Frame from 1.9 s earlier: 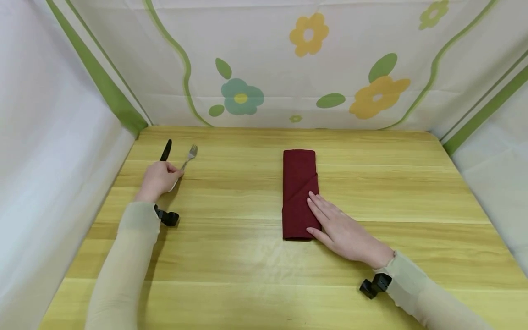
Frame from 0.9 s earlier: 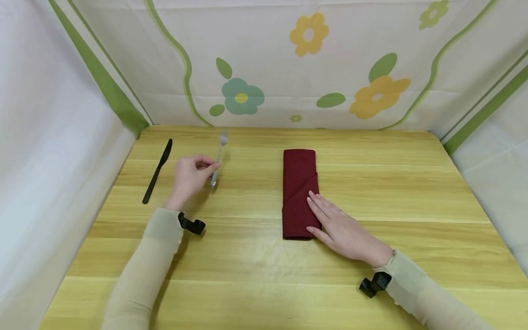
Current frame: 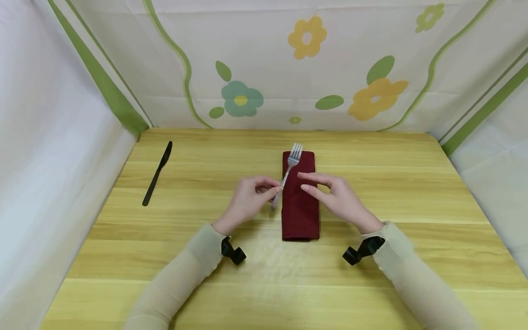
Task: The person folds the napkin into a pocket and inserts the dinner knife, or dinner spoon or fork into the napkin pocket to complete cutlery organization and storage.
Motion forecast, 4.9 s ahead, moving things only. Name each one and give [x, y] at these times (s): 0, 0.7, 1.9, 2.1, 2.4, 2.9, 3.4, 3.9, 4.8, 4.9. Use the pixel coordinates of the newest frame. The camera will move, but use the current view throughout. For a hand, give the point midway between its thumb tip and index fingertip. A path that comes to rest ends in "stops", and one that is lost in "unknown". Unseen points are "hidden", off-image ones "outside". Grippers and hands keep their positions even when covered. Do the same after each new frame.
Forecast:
silver fork: [286, 175] [298, 182] [321, 160] [313, 157] [297, 164] [292, 171] [291, 174] [293, 181] [289, 185] [289, 185]
left hand: [282, 189] [294, 196] [304, 236] stops
right hand: [302, 182] [297, 184] [323, 157] [313, 154] [298, 159] [292, 167] [290, 171] [292, 177] [288, 169] [288, 168]

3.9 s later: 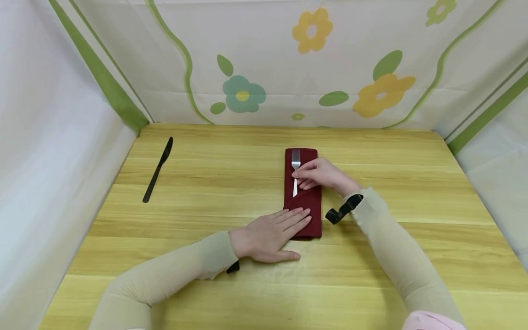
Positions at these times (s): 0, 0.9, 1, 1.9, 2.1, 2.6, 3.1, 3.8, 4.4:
right hand: [294, 175] [290, 167] [290, 166] [300, 162] [298, 164] [299, 171] [297, 171] [299, 168] [322, 136]

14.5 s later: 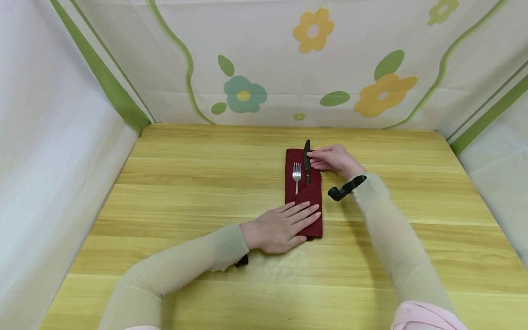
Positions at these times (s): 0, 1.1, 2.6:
right hand: [310, 155] [310, 166] [311, 159]

